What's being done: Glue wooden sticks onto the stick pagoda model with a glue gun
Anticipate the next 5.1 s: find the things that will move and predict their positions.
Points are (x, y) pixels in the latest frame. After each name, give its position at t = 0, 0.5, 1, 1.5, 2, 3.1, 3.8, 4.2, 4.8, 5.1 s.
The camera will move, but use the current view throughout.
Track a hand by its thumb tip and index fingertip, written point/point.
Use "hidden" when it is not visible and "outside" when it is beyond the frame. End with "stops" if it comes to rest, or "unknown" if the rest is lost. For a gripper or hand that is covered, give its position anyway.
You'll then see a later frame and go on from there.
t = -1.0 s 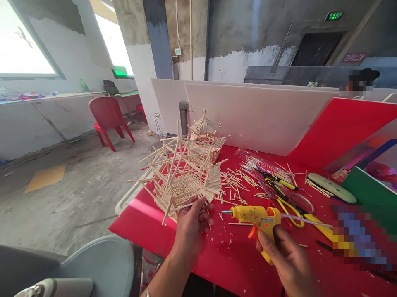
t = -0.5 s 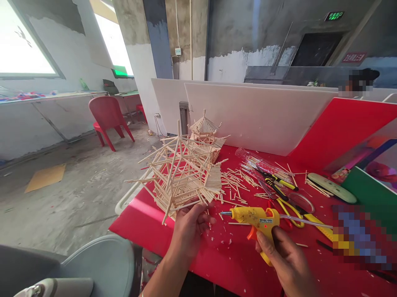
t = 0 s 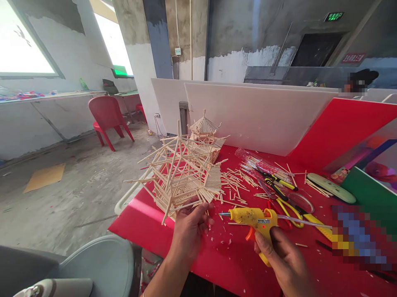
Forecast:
yellow hot glue gun: (257, 219) (258, 218) (254, 210) (241, 198) (228, 192) (230, 192) (229, 193) (270, 210) (264, 241) (267, 244)
thin wooden stick: (203, 202) (203, 201) (202, 201) (204, 199) (201, 199) (200, 199) (200, 198) (207, 206) (226, 227) (232, 224)
left hand: (209, 203)/(201, 199) (207, 201)/(203, 200) (205, 200)/(202, 200) (205, 200)/(202, 200) (205, 200)/(205, 199) (205, 202)/(205, 201) (205, 201)/(204, 202) (211, 210)/(206, 207) (233, 231)/(227, 232) (239, 228)/(233, 232)
right hand: (258, 240)/(256, 235) (259, 235)/(256, 232) (253, 226)/(253, 220) (237, 211)/(248, 198) (230, 199)/(238, 193) (234, 202)/(237, 192) (235, 203)/(238, 194) (263, 225)/(273, 218) (273, 243)/(276, 250) (278, 213)/(276, 209)

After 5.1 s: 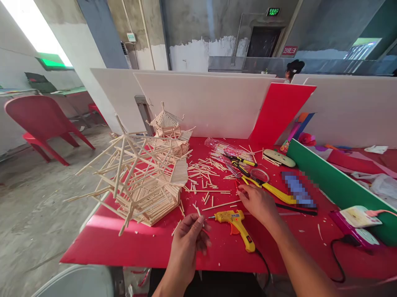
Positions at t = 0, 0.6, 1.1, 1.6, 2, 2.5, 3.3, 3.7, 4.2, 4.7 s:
yellow utility knife: (277, 192) (277, 192) (274, 189) (262, 183) (225, 208) (223, 218) (224, 226) (228, 211) (229, 225) (258, 185)
thin wooden stick: (200, 214) (201, 209) (200, 208) (196, 210) (200, 212) (199, 219) (200, 229) (207, 228) (205, 230) (200, 247)
left hand: (205, 217)/(202, 222) (208, 211)/(204, 215) (205, 209)/(205, 213) (202, 211)/(202, 215) (205, 211)/(206, 216) (206, 218)/(206, 226) (206, 229)/(205, 235) (213, 241)/(215, 256) (208, 231)/(208, 231) (207, 243)/(206, 253)
right hand: (242, 192)/(241, 189) (236, 181)/(238, 176) (268, 190)/(271, 188) (260, 184)/(262, 181) (223, 210)/(219, 202) (223, 214)/(221, 214) (217, 230)/(217, 214) (231, 202)/(236, 199) (223, 228)/(230, 228) (245, 187)/(248, 190)

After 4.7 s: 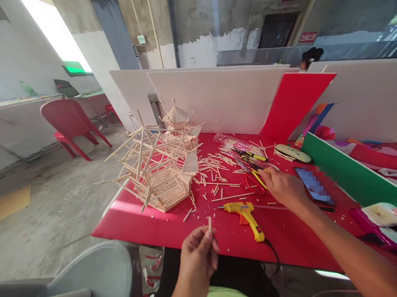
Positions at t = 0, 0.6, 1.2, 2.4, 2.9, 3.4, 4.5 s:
yellow utility knife: (268, 173) (230, 207) hidden (291, 160) (274, 190) (280, 196) (280, 196)
thin wooden stick: (210, 226) (210, 214) (200, 206) (196, 212) (191, 203) (188, 197) (184, 187)
left hand: (216, 223)/(216, 232) (212, 213)/(213, 219) (202, 210)/(204, 215) (202, 220)/(202, 224) (198, 204)/(193, 207) (191, 197)/(189, 202) (181, 180)/(178, 191)
right hand: (254, 175)/(258, 180) (225, 210)/(233, 209) unknown

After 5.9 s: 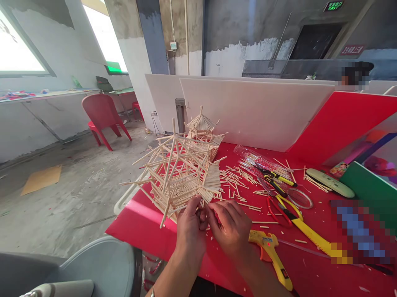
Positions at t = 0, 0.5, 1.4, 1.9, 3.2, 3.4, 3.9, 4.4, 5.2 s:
yellow utility knife: (315, 237) (315, 237) (315, 237) (315, 237) (260, 249) (260, 250) (285, 228) (254, 248) (255, 262)
thin wooden stick: (205, 204) (205, 204) (216, 220) (231, 229) (228, 235) (231, 236) (227, 237) (225, 241) (223, 246)
left hand: (202, 196)/(196, 206) (202, 195)/(196, 206) (216, 225)/(215, 234) (240, 233)/(232, 232) (233, 239)/(230, 237) (236, 240)/(232, 240) (232, 247)/(227, 249) (231, 251)/(227, 252) (227, 254)/(223, 260)
right hand: (211, 208)/(209, 206) (211, 208)/(209, 206) (225, 232)/(224, 231) (279, 231)/(276, 226) (261, 258)/(250, 233) (262, 259)/(252, 234) (293, 238)/(288, 216) (265, 247)/(258, 225) (265, 262)/(252, 238)

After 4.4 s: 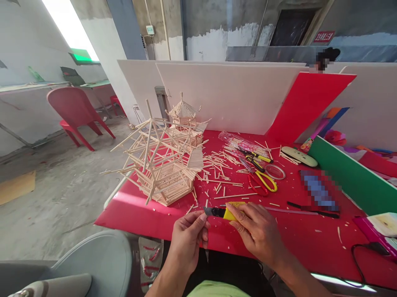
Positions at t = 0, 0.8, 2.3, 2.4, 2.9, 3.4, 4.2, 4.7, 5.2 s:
yellow utility knife: (231, 214) (232, 223) (285, 196) (283, 195) (293, 202) stops
thin wooden stick: (206, 211) (204, 216) (199, 210) (200, 208) (194, 202) (189, 184) (186, 180) stops
left hand: (210, 218)/(209, 221) (207, 221)/(206, 227) (202, 214)/(202, 216) (204, 212)/(203, 214) (201, 210)/(202, 211) (182, 180)/(183, 188) (184, 175)/(181, 188) stops
right hand: (241, 212)/(235, 196) (240, 223)/(229, 206) (279, 193)/(284, 185) (271, 193)/(277, 184) (198, 204)/(195, 206) (194, 191)/(192, 189) (189, 183)/(190, 186) stops

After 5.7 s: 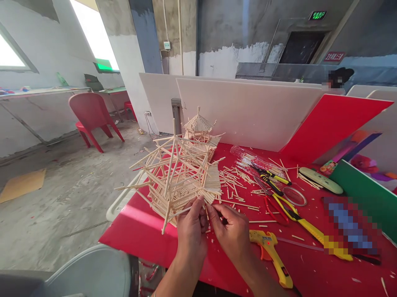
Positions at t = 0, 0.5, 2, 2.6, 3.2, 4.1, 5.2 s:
yellow utility knife: (320, 235) (320, 235) (320, 235) (311, 226) (257, 250) (262, 268) (290, 230)
thin wooden stick: (206, 203) (206, 203) (233, 231) (228, 228) (228, 241) (233, 259) (236, 260)
left hand: (205, 197)/(199, 209) (204, 197)/(198, 209) (237, 234)/(233, 236) (232, 232)/(230, 235) (233, 243)/(229, 246) (235, 266)/(232, 279) (231, 267)/(232, 296)
right hand: (212, 209)/(208, 210) (212, 208)/(208, 211) (292, 221)/(288, 213) (314, 238)/(312, 229) (260, 260)/(251, 236) (261, 278)/(252, 255) (285, 233)/(280, 231)

